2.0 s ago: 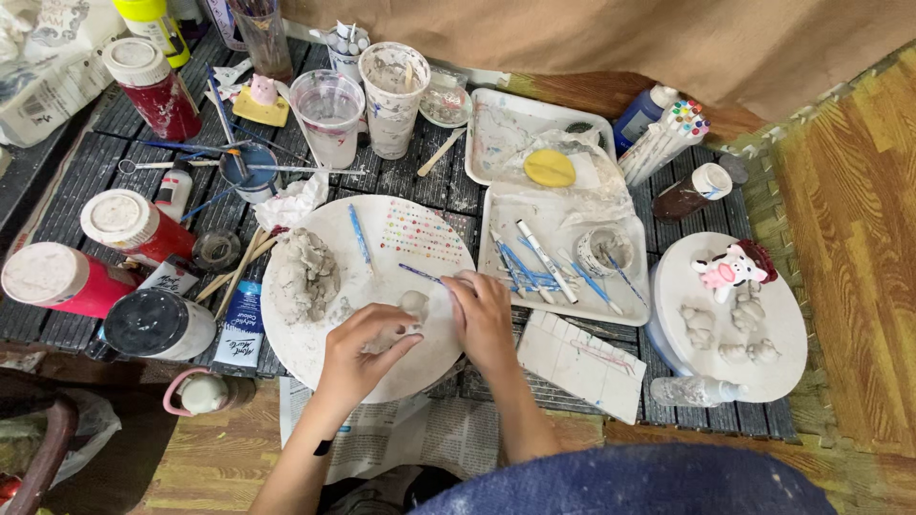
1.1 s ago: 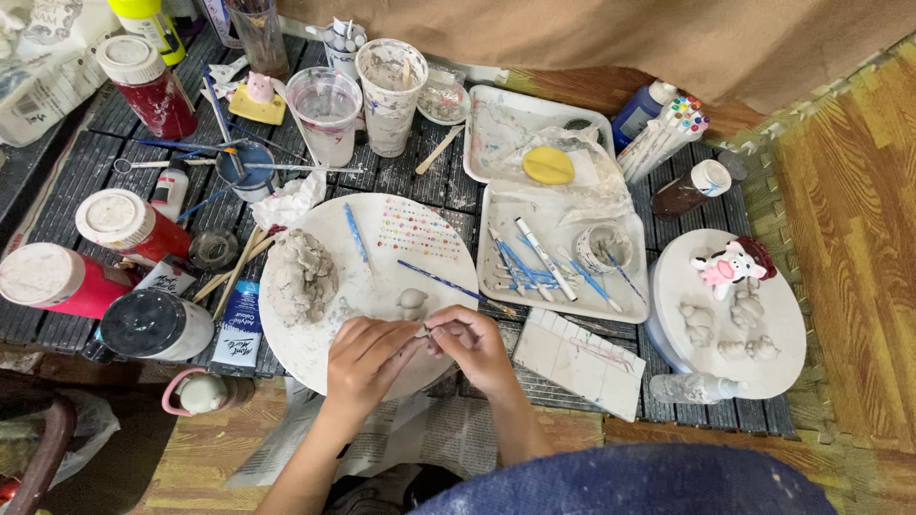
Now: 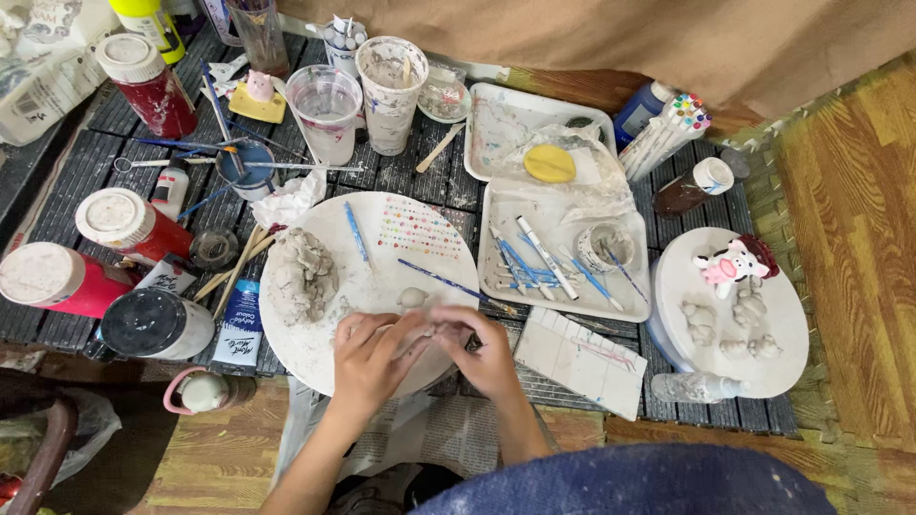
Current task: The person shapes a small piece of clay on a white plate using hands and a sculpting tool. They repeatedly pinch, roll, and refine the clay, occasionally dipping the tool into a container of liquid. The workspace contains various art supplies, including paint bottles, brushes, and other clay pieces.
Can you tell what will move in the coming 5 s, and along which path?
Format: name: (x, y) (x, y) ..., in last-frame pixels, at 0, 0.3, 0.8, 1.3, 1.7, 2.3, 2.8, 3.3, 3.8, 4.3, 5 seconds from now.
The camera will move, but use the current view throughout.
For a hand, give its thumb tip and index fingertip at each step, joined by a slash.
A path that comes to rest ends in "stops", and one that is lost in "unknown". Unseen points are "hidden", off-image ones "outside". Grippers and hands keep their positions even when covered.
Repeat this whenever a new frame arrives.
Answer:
small gray clay figurine: (412, 299) (415, 305) (415, 312) (416, 316) (416, 318) (417, 321) (412, 314) (411, 314) (391, 305) (348, 312) (379, 321)
light blue sculpting tool: (358, 235) (358, 235) (358, 235) (358, 235) (358, 235) (358, 235) (358, 235) (358, 235) (358, 235) (358, 235) (479, 332)
tiny gray clay piece: (431, 329) (446, 311) (434, 313) stops
left hand: (427, 339)/(414, 310) (421, 333)/(410, 280) (419, 338)/(409, 290) (420, 340)/(410, 293) (419, 342)/(416, 300) (421, 345)/(421, 306) (416, 334)/(403, 293) (417, 336)/(407, 295) (399, 330)/(377, 275) (324, 335)/(349, 289) (390, 347)/(370, 301)
right hand: (438, 336)/(435, 312) (449, 319)/(451, 303) (437, 323)/(443, 309) (433, 325)/(436, 310) (433, 326)/(440, 303) (433, 326)/(433, 307) (439, 319)/(439, 293) (430, 323)/(436, 292) (431, 322)/(432, 303) (401, 271)/(408, 259) (442, 320)/(451, 322)

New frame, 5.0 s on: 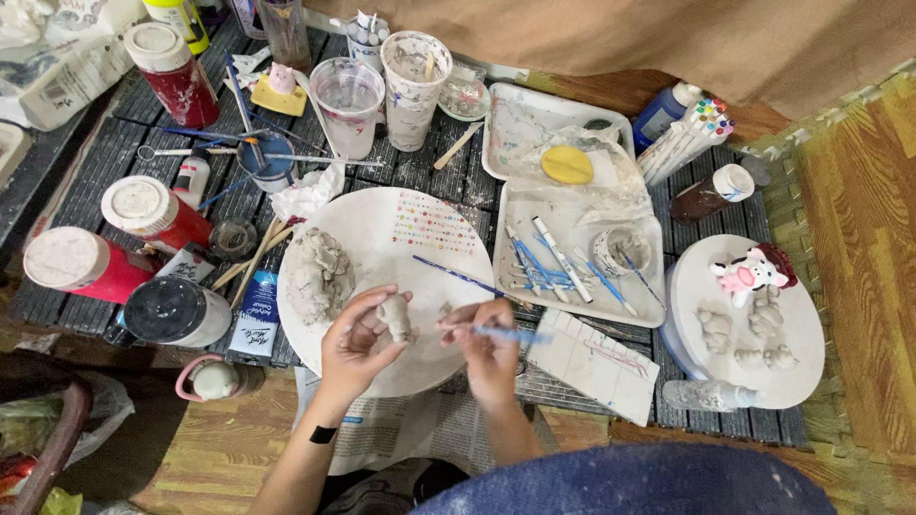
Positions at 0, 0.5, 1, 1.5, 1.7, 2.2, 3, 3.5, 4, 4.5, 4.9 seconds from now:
small gray clay figurine: (396, 318) (409, 329) (408, 328) (410, 328) (409, 328) (400, 322) (416, 319) (421, 325) stops
light blue sculpting tool: (498, 333) (479, 362) (476, 371) (479, 374) (481, 370) (487, 249) (424, 245) stops
left hand: (406, 344)/(388, 297) (419, 355)/(406, 306) (417, 354)/(404, 306) (417, 353)/(404, 306) (418, 353)/(405, 306) (408, 348)/(394, 297) (424, 339)/(413, 296) (427, 345)/(420, 301) stops
right hand: (459, 319)/(468, 322) (438, 342)/(449, 337) (436, 341)/(448, 341) (435, 344)/(448, 343) (438, 343)/(451, 342) (460, 283)/(477, 277) (450, 328)/(453, 312) (443, 326)/(443, 318) (441, 325)/(436, 313) (440, 325)/(437, 313) (444, 322)/(442, 307)

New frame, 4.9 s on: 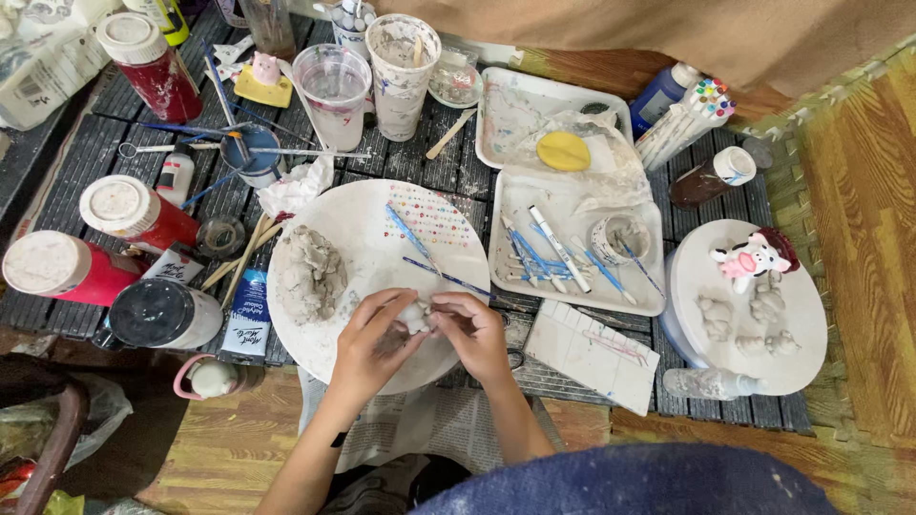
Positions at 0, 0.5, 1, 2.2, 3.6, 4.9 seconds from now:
small gray clay figurine: (415, 318) (414, 316) (414, 309) (420, 309) (412, 303) (421, 292)
left hand: (422, 335)/(413, 294) (422, 334)/(414, 295) (420, 327)/(412, 288) (425, 328)/(414, 286) (419, 321)/(406, 280) (398, 308)/(394, 287)
right hand: (437, 316)/(435, 300) (435, 319)/(432, 304) (434, 312)/(431, 298) (433, 308)/(433, 293) (447, 299)/(445, 282) (411, 301)/(432, 271)

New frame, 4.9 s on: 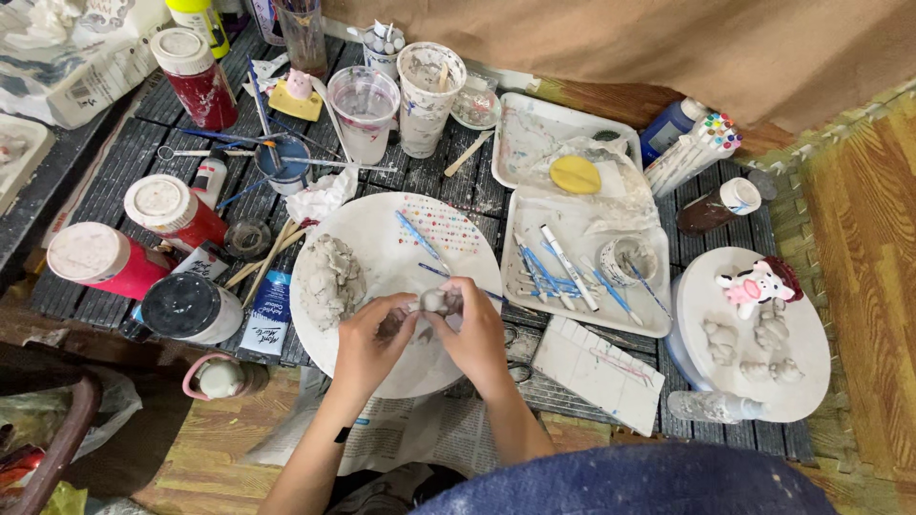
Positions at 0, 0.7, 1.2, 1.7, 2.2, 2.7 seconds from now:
small gray clay figurine: (435, 303) (435, 317) (407, 308) (411, 312) stops
light blue sculpting tool: (421, 240) (421, 240) (419, 236) (490, 284) (476, 302) (478, 302)
left hand: (413, 318)/(411, 297) (442, 351)/(431, 292) (423, 330)/(400, 284) (422, 335)/(407, 288) (424, 338)/(413, 295) (422, 339)/(413, 296)
right hand: (424, 312)/(447, 284) (446, 314)/(427, 300) (435, 258)/(436, 237) (467, 287)/(462, 294) (445, 306)/(443, 314) (446, 309)/(446, 317)

